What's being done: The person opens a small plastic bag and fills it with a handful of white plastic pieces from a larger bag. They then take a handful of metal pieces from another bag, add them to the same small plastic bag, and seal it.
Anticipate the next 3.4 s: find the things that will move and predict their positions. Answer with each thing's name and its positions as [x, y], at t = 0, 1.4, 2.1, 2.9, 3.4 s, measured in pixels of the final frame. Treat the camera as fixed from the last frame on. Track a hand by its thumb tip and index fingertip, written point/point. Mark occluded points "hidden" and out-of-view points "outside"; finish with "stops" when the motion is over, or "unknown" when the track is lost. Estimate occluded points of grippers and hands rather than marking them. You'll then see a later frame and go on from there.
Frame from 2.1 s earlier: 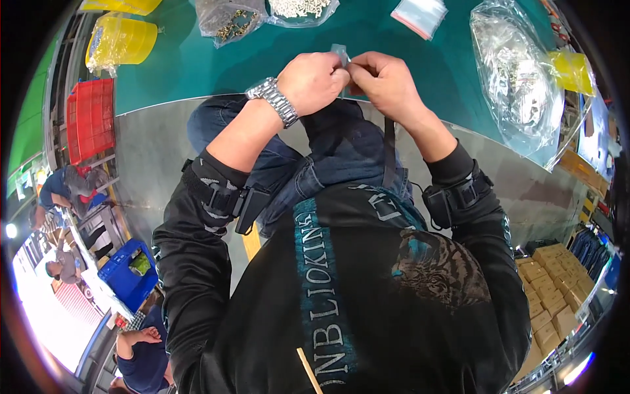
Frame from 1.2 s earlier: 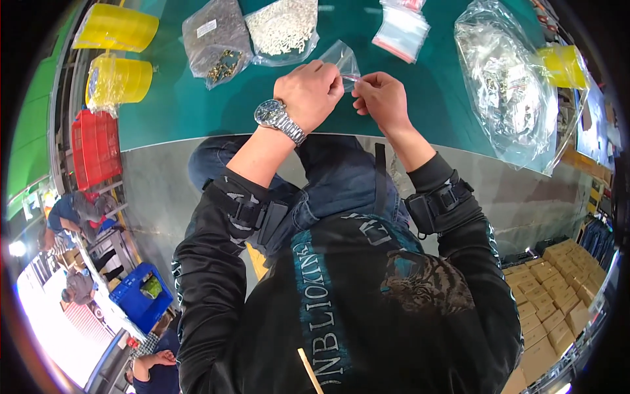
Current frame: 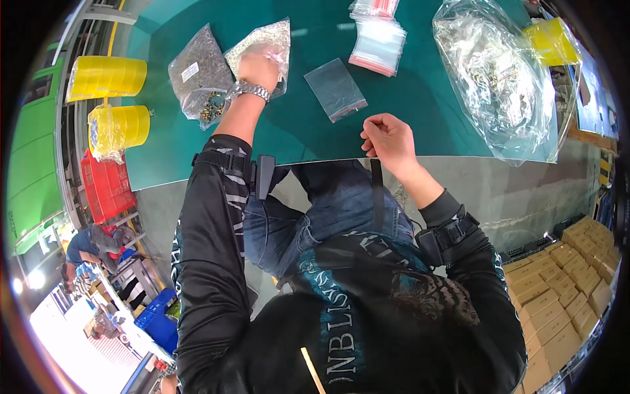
handful of white plastic pieces: hidden [260, 102] [287, 114] stops
handful of white plastic pieces: hidden hidden [255, 105] [229, 139] [230, 139]
left hand: [266, 65]/[272, 55] [251, 79]/[258, 90] [242, 84]/[252, 100] [222, 123]/[228, 140] [225, 123]/[229, 141]
right hand: [367, 123]/[365, 126] [311, 104]/[288, 114] [295, 94]/[276, 100] [296, 110]/[271, 102] [293, 109]/[270, 104]

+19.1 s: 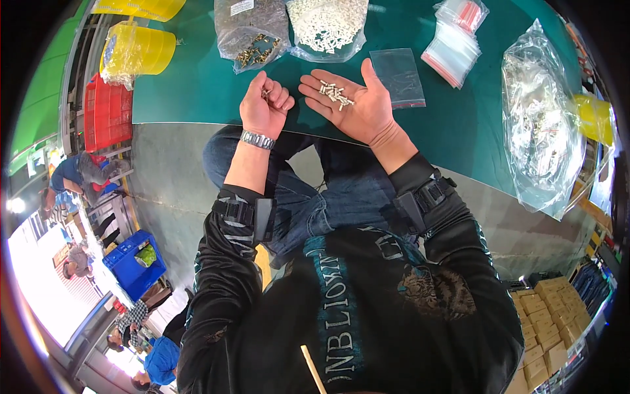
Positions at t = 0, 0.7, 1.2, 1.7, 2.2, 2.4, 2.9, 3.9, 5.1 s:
handful of white plastic pieces: hidden hidden [336, 92] [335, 92] [328, 82] stops
handful of white plastic pieces: hidden [266, 93] [273, 99] [298, 120] [321, 109] [324, 109] [325, 114] [326, 113] [332, 101]

